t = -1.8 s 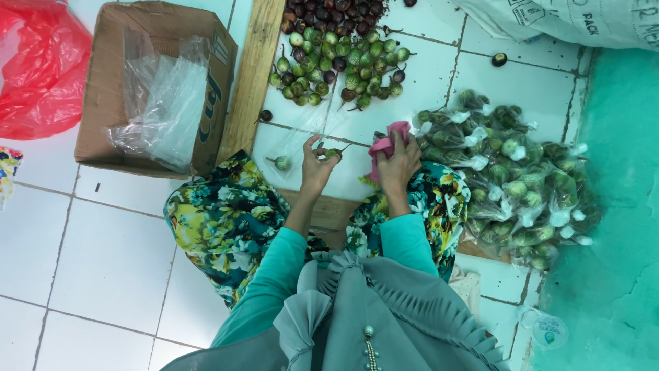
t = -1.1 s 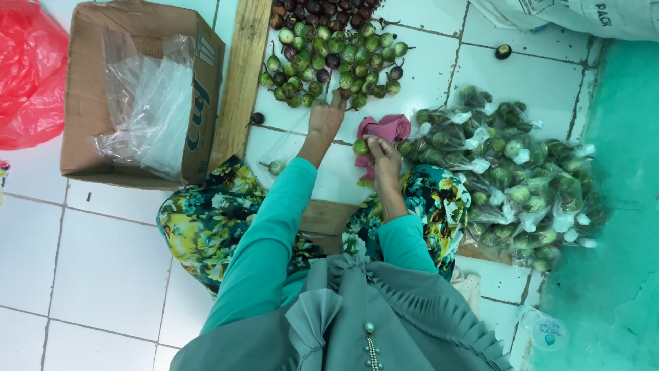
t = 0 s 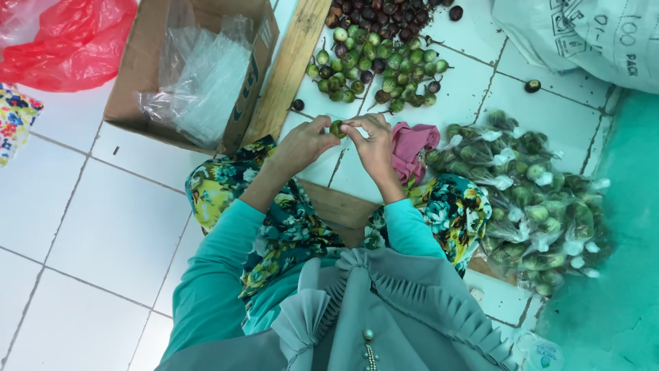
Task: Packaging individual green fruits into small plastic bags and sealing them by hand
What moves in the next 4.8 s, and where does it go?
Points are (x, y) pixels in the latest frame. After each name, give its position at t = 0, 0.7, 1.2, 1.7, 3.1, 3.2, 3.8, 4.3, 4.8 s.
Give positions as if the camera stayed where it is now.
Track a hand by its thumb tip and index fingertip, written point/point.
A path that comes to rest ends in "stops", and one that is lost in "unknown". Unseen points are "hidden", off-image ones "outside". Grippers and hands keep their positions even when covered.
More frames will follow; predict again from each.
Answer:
pink cloth: (412, 147) (412, 147) (412, 147) (404, 146) (394, 159) (389, 164) (399, 166) (387, 168) (387, 168)
small clear plastic bag: (324, 139) (286, 148) (311, 184) (319, 178) (319, 178) (319, 178) (319, 178) (314, 176) (303, 168)
round green fruit: (337, 128) hidden hidden hidden (303, 169) (303, 169) (303, 169) (301, 167) (297, 164)
dark purple fruit: (298, 105) (298, 105) (306, 111) (313, 117) (377, 154) (376, 154) (366, 157) (388, 157) (362, 188)
left hand: (336, 141)/(332, 141) (292, 131)/(294, 121) (298, 111)/(301, 104) (317, 118)/(310, 105) (381, 151)/(375, 145) (385, 157)/(380, 148) (366, 154)/(362, 149) (369, 207)/(364, 179) (347, 184)/(348, 166)
right hand: (342, 125)/(344, 123) (304, 149)/(303, 144) (329, 203)/(332, 208) (404, 151)/(396, 141) (388, 168)/(403, 145) (386, 162)/(390, 151) (385, 160)/(391, 143) (396, 155)/(395, 154) (368, 188)/(370, 184)

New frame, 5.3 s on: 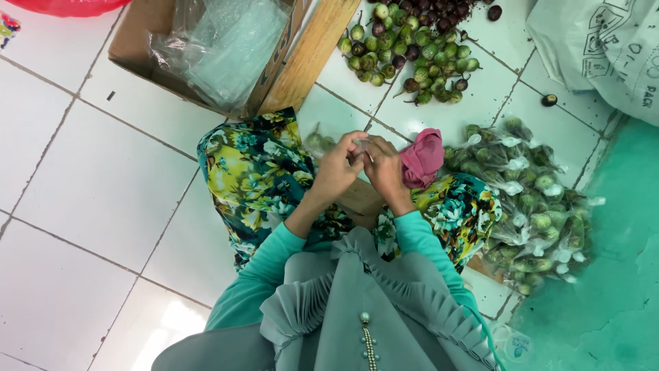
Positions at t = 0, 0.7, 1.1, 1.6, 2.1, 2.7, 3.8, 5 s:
small clear plastic bag: (335, 147) (316, 118) (322, 118) (356, 147) (394, 187) (408, 179) (412, 194) (412, 195)
round green fruit: (326, 144) (327, 133) (327, 130) hidden hidden hidden hidden hidden
left hand: (362, 158)/(366, 134) (324, 100)/(323, 79) (326, 98)/(325, 79) (368, 170)/(365, 118) (380, 203)/(396, 184) (388, 196)/(396, 197) (378, 185)/(373, 197) (384, 190)/(373, 209)
right hand: (362, 150)/(360, 148) (339, 137)/(347, 123) (347, 129)/(353, 128) (355, 138)/(366, 132) (403, 163)/(409, 159) (375, 185)/(379, 180) (424, 169)/(423, 153) (409, 184)/(411, 157)

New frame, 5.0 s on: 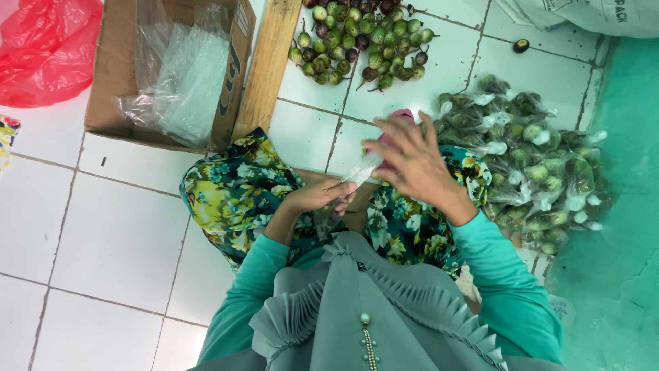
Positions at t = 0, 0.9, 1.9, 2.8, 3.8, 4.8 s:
small clear plastic bag: (350, 183) (335, 204) (339, 196) (338, 161) (340, 160) (357, 157)
left hand: (354, 183)/(349, 205) (352, 177)/(351, 196) (348, 175)/(340, 196) (339, 150)/(337, 148) (336, 152)/(335, 150) (353, 158)/(360, 145)
right hand: (372, 171)/(363, 145) (360, 186)/(347, 163) (363, 192)/(372, 192) (341, 155)/(341, 152) (350, 154)/(354, 128) (363, 148)/(357, 141)

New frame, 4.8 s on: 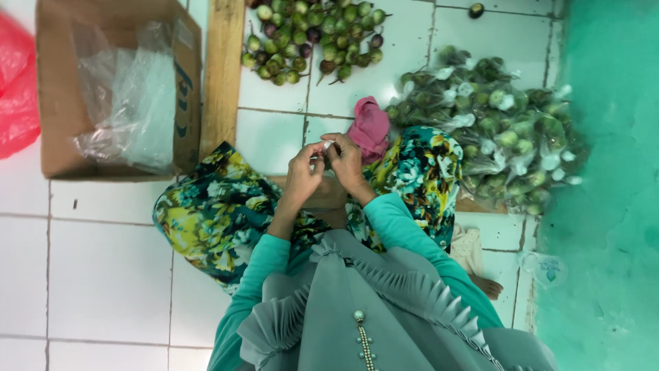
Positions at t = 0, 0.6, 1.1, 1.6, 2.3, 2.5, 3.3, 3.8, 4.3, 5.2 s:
pink cloth: (370, 129) (370, 129) (370, 129) (346, 141) (342, 161) (346, 159) (327, 116) (342, 154) (314, 151) (315, 159)
small clear plastic bag: (325, 155) (468, 107) (459, 108) hidden hidden hidden hidden hidden hidden hidden
left hand: (320, 157)/(325, 143) (449, 118)/(460, 91) (444, 128)/(438, 117) (350, 161)/(348, 142) (342, 159)/(340, 151) (340, 156)/(341, 144) (275, 119)/(305, 104) (324, 156)/(333, 150) (179, 75)/(178, 69) (186, 75)/(180, 78)
right hand: (330, 145)/(322, 139) (485, 97)/(482, 96) (481, 133)/(471, 126) (361, 155)/(357, 155) (363, 157)/(358, 148) (364, 144)/(357, 142) (369, 71)/(361, 67) (358, 127)/(353, 126) (336, 140)/(333, 137) (227, 94)/(230, 70)

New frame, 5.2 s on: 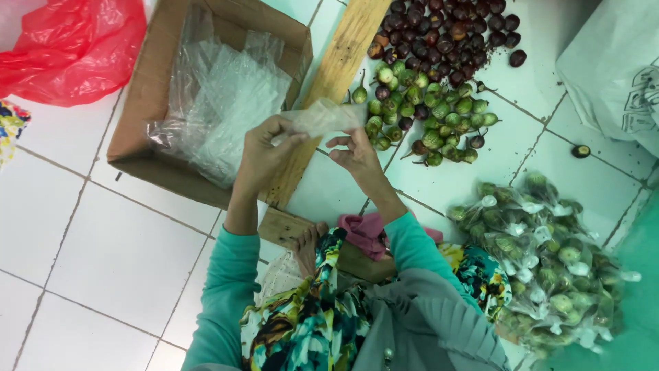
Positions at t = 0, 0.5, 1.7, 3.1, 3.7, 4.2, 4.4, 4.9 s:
pink cloth: (373, 234) (373, 234) (421, 208) (407, 215) (408, 214) (448, 227) stops
small clear plastic bag: (321, 120) (335, 194) (340, 198) (340, 198) (340, 198) (340, 198) (340, 198) (320, 184)
round green fruit: hidden hidden (399, 150) (382, 198) (387, 210) (391, 204) (399, 207) (399, 202)
left hand: (308, 135)/(300, 134) (333, 163)/(328, 164) (402, 149)/(396, 151) (395, 194)/(393, 194) (396, 201)/(392, 203) (394, 194)/(382, 194) (372, 169)/(367, 169) (337, 143)/(332, 143)
right hand: (331, 155)/(341, 125) (365, 185)/(362, 186) (427, 209)/(429, 204) (397, 211)/(399, 200) (405, 200)/(411, 206) (404, 198)/(399, 207) (409, 195)/(407, 207) (413, 196)/(408, 198)

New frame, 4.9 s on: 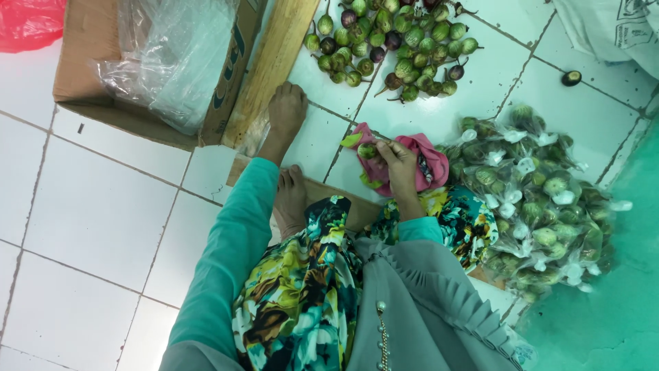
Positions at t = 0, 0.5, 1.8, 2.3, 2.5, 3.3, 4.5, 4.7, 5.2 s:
pink cloth: (410, 163) (410, 163) (378, 164) (380, 158) (377, 158) (383, 157) (385, 171) (397, 163) (423, 158)
small clear plastic bag: (268, 126) (362, 151) (272, 107) (289, 109) (296, 109) (318, 111) stops
round green fruit: (367, 150) (377, 141) (283, 153) (291, 151) (294, 151) (308, 147) stops
left hand: (303, 96)/(298, 96) (350, 145)/(349, 142) (233, 96)/(226, 86) (359, 47)/(344, 22) (356, 43)/(346, 21) (385, 164)/(384, 146) (379, 172)/(375, 156) (372, 171)/(371, 153) (373, 142)/(374, 120)
right hand: (380, 143)/(375, 146) (391, 142)/(391, 138) (374, 172)/(366, 151) (383, 157)/(382, 145) (385, 177)/(390, 154) (387, 153)/(390, 140) (383, 150)/(384, 158) (400, 152)/(412, 150) (392, 150)/(386, 148)

